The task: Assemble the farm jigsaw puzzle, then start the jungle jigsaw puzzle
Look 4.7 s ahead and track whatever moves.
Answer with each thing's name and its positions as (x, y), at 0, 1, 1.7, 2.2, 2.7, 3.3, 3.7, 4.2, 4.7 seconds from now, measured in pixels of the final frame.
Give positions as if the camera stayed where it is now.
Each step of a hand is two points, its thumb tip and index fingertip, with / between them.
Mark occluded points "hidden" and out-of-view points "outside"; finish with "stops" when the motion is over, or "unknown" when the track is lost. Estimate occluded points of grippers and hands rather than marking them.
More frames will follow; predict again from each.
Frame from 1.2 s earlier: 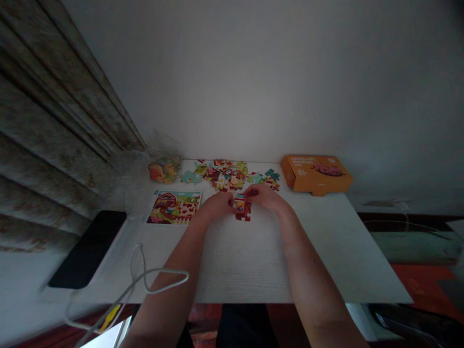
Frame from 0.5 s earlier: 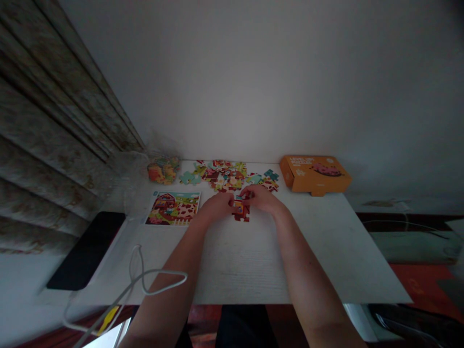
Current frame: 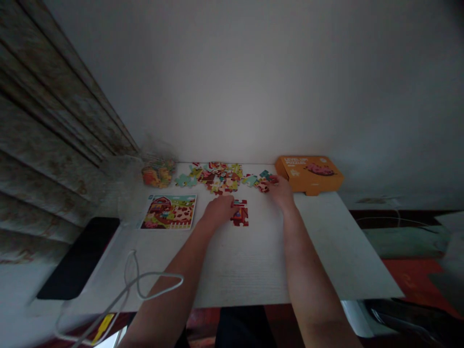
pale sky corner puzzle piece: hidden hidden hidden hidden (194, 168) (194, 168) (194, 168) (196, 167) (200, 157)
left hand: (236, 208)/(232, 209) (211, 186)/(212, 176) (214, 185)/(210, 179) (220, 186)/(215, 176) (225, 172)/(219, 164) (224, 177)/(217, 169) (220, 178)/(218, 172) (196, 170)/(193, 164) (198, 161)/(193, 154)
right hand: (265, 182)/(267, 179) (267, 176)/(266, 171) (281, 168)/(279, 167) (261, 181)/(261, 177) (245, 185)/(245, 177) (251, 183)/(248, 177) (252, 183)/(250, 177) (248, 180)/(247, 180) (244, 183)/(244, 184)

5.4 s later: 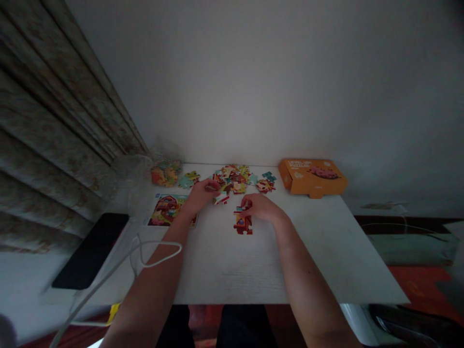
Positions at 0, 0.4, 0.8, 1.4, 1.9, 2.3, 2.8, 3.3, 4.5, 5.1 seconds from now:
red barn door puzzle section: (243, 221) (240, 242) stops
pale sky corner puzzle piece: (221, 199) (217, 212) (217, 213) (217, 213) (217, 213) (217, 213) (218, 213) (218, 213) (214, 213) hidden
barn roof peak puzzle piece: hidden hidden hidden hidden hidden (221, 183) (237, 189) hidden (226, 212) (230, 210)
left hand: (221, 193)/(217, 189) (217, 206)/(218, 200) (216, 188)/(214, 179) (220, 184)/(216, 179) (221, 188)/(220, 186) (224, 190)/(220, 181) (235, 197)/(235, 190) (219, 210)/(220, 205) (219, 211)/(218, 209) (226, 210)/(226, 205)
right hand: (240, 216)/(242, 209) (238, 235)/(238, 227) (238, 208)/(248, 213) (236, 202)/(243, 209) (234, 202)/(241, 208) (231, 199)/(236, 202) (235, 191)/(238, 194) unknown

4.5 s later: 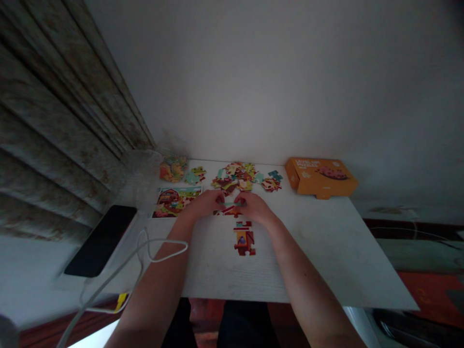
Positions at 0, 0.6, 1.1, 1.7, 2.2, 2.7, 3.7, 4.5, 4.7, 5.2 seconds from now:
red barn door puzzle section: (244, 239) (242, 238) (241, 234) (240, 232) (240, 230) (240, 231) stops
left hand: (224, 208)/(223, 205) (231, 207)/(231, 202) (231, 206)/(230, 204) (231, 208)/(230, 206) (234, 209)/(230, 205) (234, 213)/(232, 205) (229, 192)/(231, 185) (221, 186)/(221, 179) stops
right hand: (234, 208)/(235, 204) (249, 231)/(248, 220) (246, 223)/(241, 219) (246, 221)/(243, 218) (244, 217)/(243, 213) (242, 215)/(243, 214) unknown

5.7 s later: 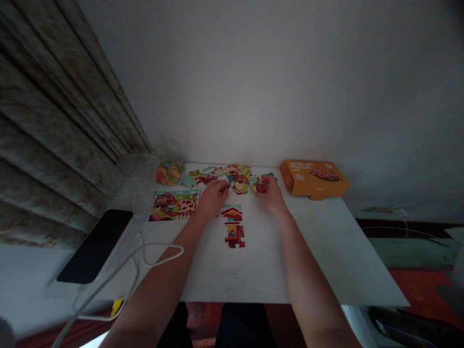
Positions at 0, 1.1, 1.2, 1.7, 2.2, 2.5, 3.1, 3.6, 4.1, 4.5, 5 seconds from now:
barn window puzzle piece: (262, 187) (259, 189) (260, 188) (260, 181) (256, 189) (250, 193) (248, 187) (246, 217) (245, 222) (245, 222) (247, 226)
left hand: (226, 190)/(230, 185) (236, 205)/(240, 202) (239, 213)/(242, 207) (236, 214)/(240, 206) (236, 212)/(241, 208) (236, 212)/(240, 206) (233, 209)/(234, 202) (233, 219)/(237, 205) (235, 218)/(237, 206) (239, 219)/(239, 205) (240, 223)/(242, 209)
right hand: (256, 192)/(259, 181) (255, 196)/(256, 181) (256, 195)/(256, 181) (263, 175)/(259, 178) (253, 186)/(252, 182) (250, 189)/(253, 186) (252, 190)/(254, 186) (247, 216)/(250, 214) (247, 221)/(248, 214) (245, 221)/(250, 216) (251, 196)/(256, 202)

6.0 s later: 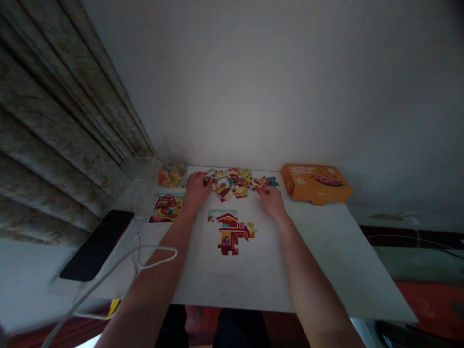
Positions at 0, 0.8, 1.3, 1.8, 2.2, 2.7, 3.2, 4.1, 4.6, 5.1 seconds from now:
sky and roof edge puzzle piece: hidden hidden hidden hidden (258, 184) (258, 187) (262, 181) (243, 208) (243, 214) (244, 214)
left hand: (209, 180)/(208, 173) (221, 183)/(218, 173) (223, 187)/(224, 180) (228, 185)/(230, 176) (230, 182)/(226, 172) (229, 187)/(228, 181) (226, 190)/(229, 188) (232, 218)/(230, 213) (233, 219)/(232, 214) (236, 215)/(233, 212)
right hand: (256, 186)/(263, 199) (256, 189)/(258, 194) (256, 188)/(260, 181) (251, 194)/(250, 187) (259, 191)/(261, 186) (253, 192)/(257, 182) (260, 188)/(264, 175) (247, 211)/(242, 200) (247, 214)/(240, 211) (246, 217)/(240, 212)

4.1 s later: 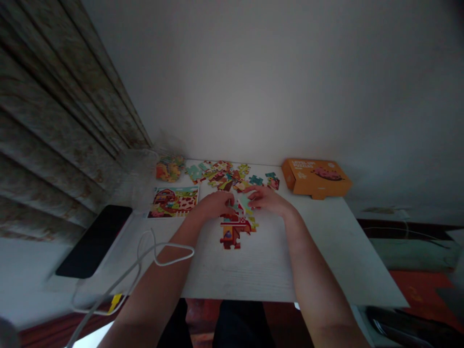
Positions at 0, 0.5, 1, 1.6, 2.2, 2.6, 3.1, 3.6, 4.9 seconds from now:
teal-backed puzzle piece: (256, 180) (256, 180) (256, 180) (256, 180) (255, 183) (247, 185) (247, 178) (252, 182) (254, 185)
left hand: (233, 212)/(231, 207) (234, 213)/(232, 208) (237, 209)/(234, 207) (238, 205)/(235, 205) (235, 192)/(234, 194) (241, 182)/(243, 188) (240, 187)/(240, 184) (232, 185)/(236, 178) (231, 179)/(229, 176)
right hand: (248, 206)/(243, 195) (248, 209)/(241, 206) (247, 212)/(240, 207) (259, 184)/(261, 178) (256, 185)/(256, 174) (247, 186)/(245, 187) (248, 183)/(247, 174) (251, 188)/(249, 179) (267, 181)/(267, 176)

